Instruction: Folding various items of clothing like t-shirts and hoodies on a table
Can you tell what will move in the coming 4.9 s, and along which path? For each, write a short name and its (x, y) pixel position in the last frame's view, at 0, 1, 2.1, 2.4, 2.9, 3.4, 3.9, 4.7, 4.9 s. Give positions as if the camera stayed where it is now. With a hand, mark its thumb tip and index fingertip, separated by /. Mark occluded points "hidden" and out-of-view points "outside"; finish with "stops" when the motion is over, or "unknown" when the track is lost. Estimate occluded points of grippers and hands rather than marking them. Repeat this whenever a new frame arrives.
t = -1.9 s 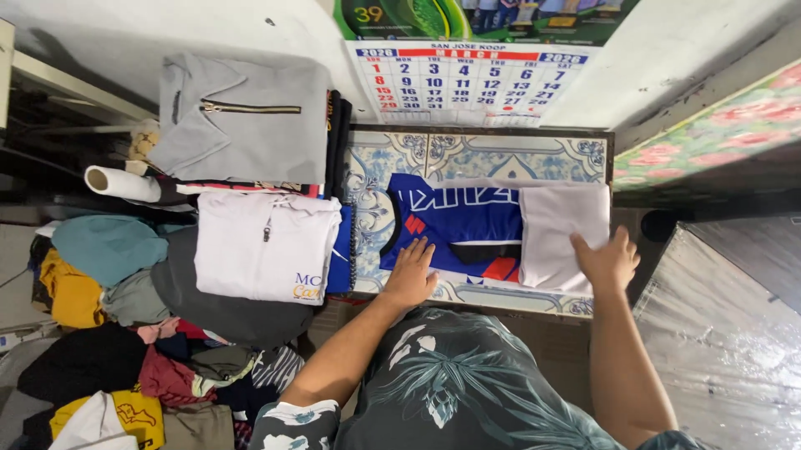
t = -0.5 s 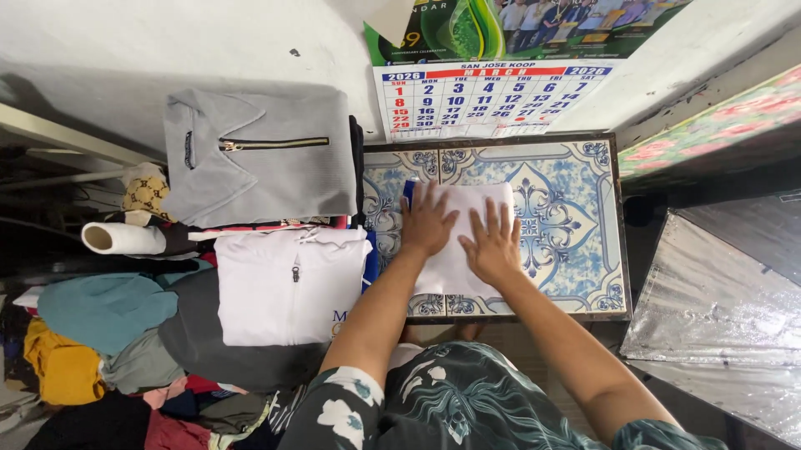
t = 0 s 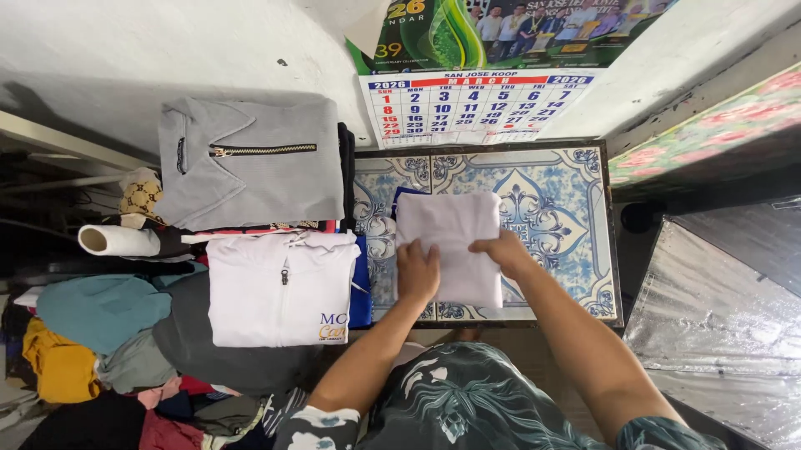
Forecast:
white and blue Suzuki jersey: (449, 245) (463, 262) (463, 268) (342, 303) (274, 308) (292, 293) (278, 297) stops
left hand: (437, 246)/(421, 241) (413, 222)/(413, 229) (424, 270)/(404, 260) (283, 298)/(264, 283) (197, 299)/(180, 277) (247, 272)/(229, 252) (226, 284)/(207, 271) (191, 439)/(200, 436) (168, 431)/(182, 441)
right hand: (463, 249)/(475, 237) (478, 273)/(467, 243) (469, 251)/(488, 248) (362, 292)/(378, 274) (295, 306)/(313, 269) (247, 324)/(252, 268) (244, 333)/(247, 277) (464, 377)/(476, 365) (441, 385)/(454, 375)

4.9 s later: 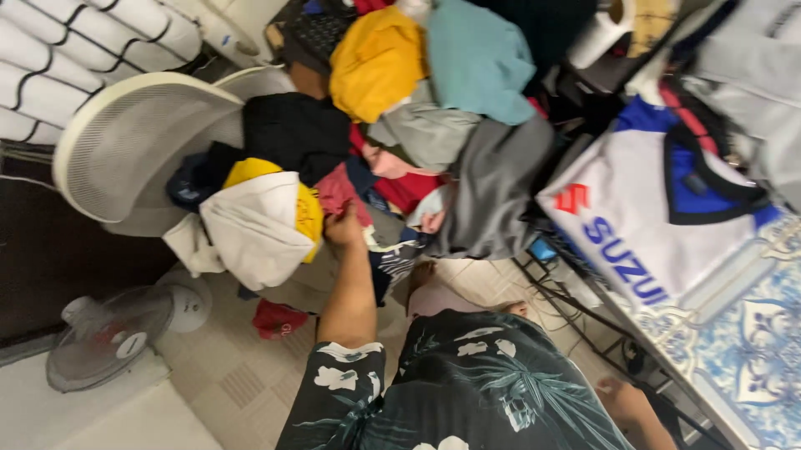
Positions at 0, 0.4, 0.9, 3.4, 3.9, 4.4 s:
red printed t-shirt: (340, 196) (341, 200) (356, 277) outside outside outside
left hand: (352, 201)/(346, 216) (342, 205)/(341, 199) (419, 392)/(420, 383) outside outside outside
right hand: (591, 388)/(597, 389) (513, 312)/(517, 299) (434, 370)/(434, 336) unknown

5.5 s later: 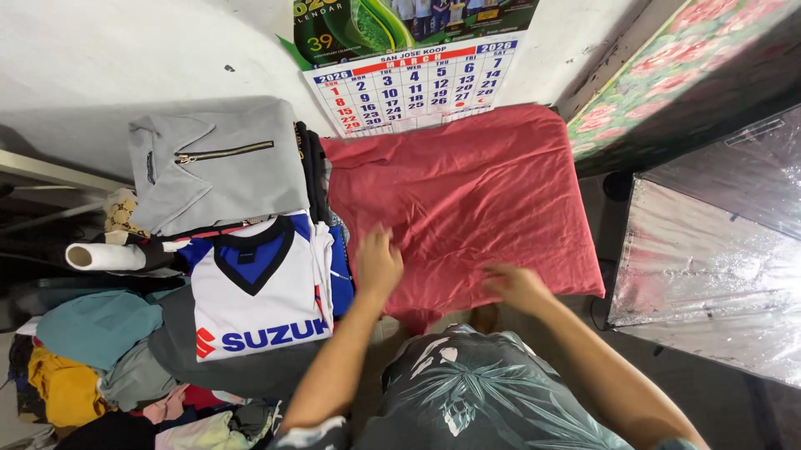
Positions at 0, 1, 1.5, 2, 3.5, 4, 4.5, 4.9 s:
red printed t-shirt: (463, 212) (465, 214) (473, 218) (478, 221) (468, 196) (464, 195) (487, 196) (489, 206)
left hand: (392, 247)/(390, 232) (386, 326)/(380, 320) (399, 350)/(394, 337) (383, 325)/(383, 318) (376, 273)/(354, 262) (382, 273)/(370, 269) (370, 275)/(366, 281) (374, 285)/(364, 281)
right hand: (486, 287)/(482, 267) (598, 279)/(599, 276) (626, 267)/(639, 256) (650, 275)/(642, 263) (599, 192)/(606, 170) (604, 210)/(595, 235) (644, 220)/(655, 215) (642, 247)/(658, 241)

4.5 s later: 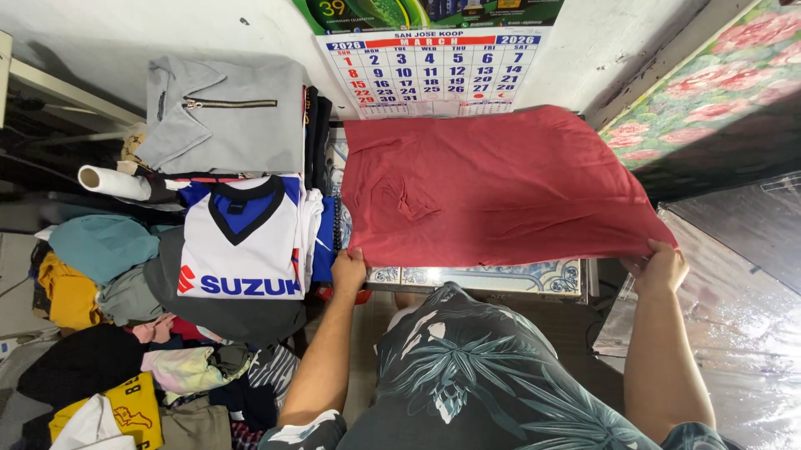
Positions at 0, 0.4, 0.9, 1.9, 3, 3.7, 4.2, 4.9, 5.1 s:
red printed t-shirt: (488, 194) (488, 204) (462, 202) (457, 204) (464, 203) stops
left hand: (357, 249)/(354, 255) (356, 259)/(348, 253) (401, 269)/(394, 245) (400, 265)/(405, 252) (382, 244)/(367, 232) (376, 259)/(368, 225) (382, 266)/(362, 221) (411, 252)/(398, 222) (417, 252)/(395, 222)
right hand: (646, 249)/(659, 246) (638, 277)/(658, 275) (532, 244)/(554, 226) (385, 225)/(411, 194) (413, 248)/(419, 229) (423, 235)/(430, 233) (405, 249)/(415, 232) (423, 251)/(427, 224) (486, 249)/(507, 224)

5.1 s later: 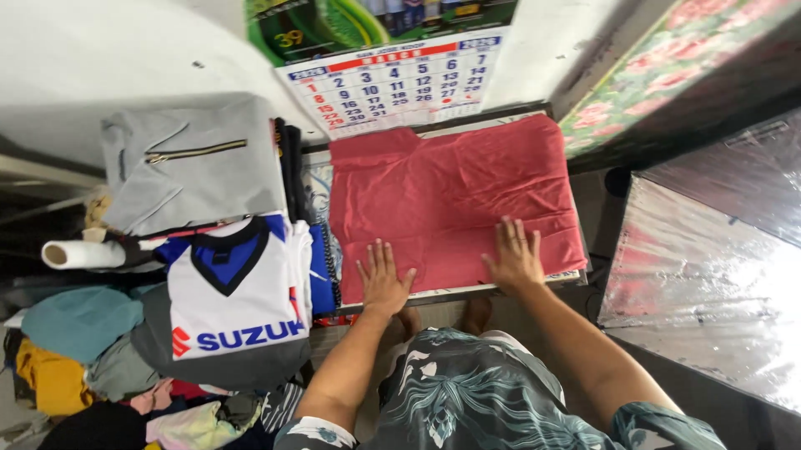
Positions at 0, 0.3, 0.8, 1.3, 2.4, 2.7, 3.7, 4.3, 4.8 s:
red printed t-shirt: (451, 206) (451, 206) (460, 203) (456, 206) (462, 211) (463, 214) (456, 215) (463, 240) (465, 247)
left hand: (415, 270)/(388, 243) (418, 267)/(389, 241) (422, 267)/(392, 243) (420, 268)/(391, 244) (365, 177)/(332, 168) (356, 145)/(331, 142) (326, 147)/(324, 142) (368, 253)/(362, 217) (363, 280)/(351, 230)
right hand: (482, 254)/(499, 225) (597, 229)/(593, 239) (599, 244)/(599, 246) (561, 220)/(565, 211) (544, 155)/(549, 125) (534, 134)/(526, 113) (572, 147)/(576, 150) (600, 221)/(599, 217) (610, 241)/(607, 237)

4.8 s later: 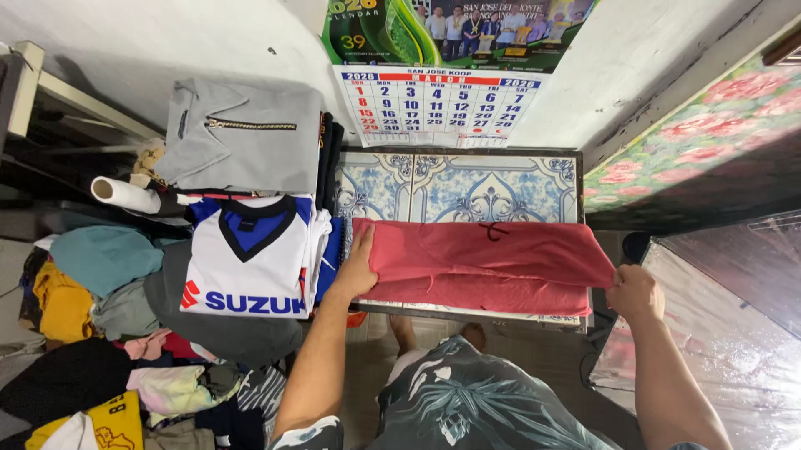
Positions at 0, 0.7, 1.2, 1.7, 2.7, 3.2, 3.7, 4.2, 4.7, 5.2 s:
red printed t-shirt: (476, 266) (476, 269) (477, 268) (493, 257) (458, 257) (457, 254) (464, 258) (489, 260) (434, 256) (425, 253)
left hand: (371, 274)/(372, 224) (379, 247)/(382, 217) (376, 226)/(376, 219) (428, 245)/(413, 220) (425, 271)/(403, 244) (412, 280)/(395, 250) (417, 278)/(407, 248) (422, 274)/(427, 254) (407, 247)/(402, 240) (383, 244)/(375, 221)
right hand: (619, 292)/(617, 288) (604, 277)/(597, 255) (591, 241)/(587, 234) (638, 255)/(635, 247) (504, 270)/(510, 223) (497, 259)/(519, 240) (540, 258)/(572, 248) (569, 256)/(589, 261) (403, 320)/(399, 307) (466, 298)/(468, 286)

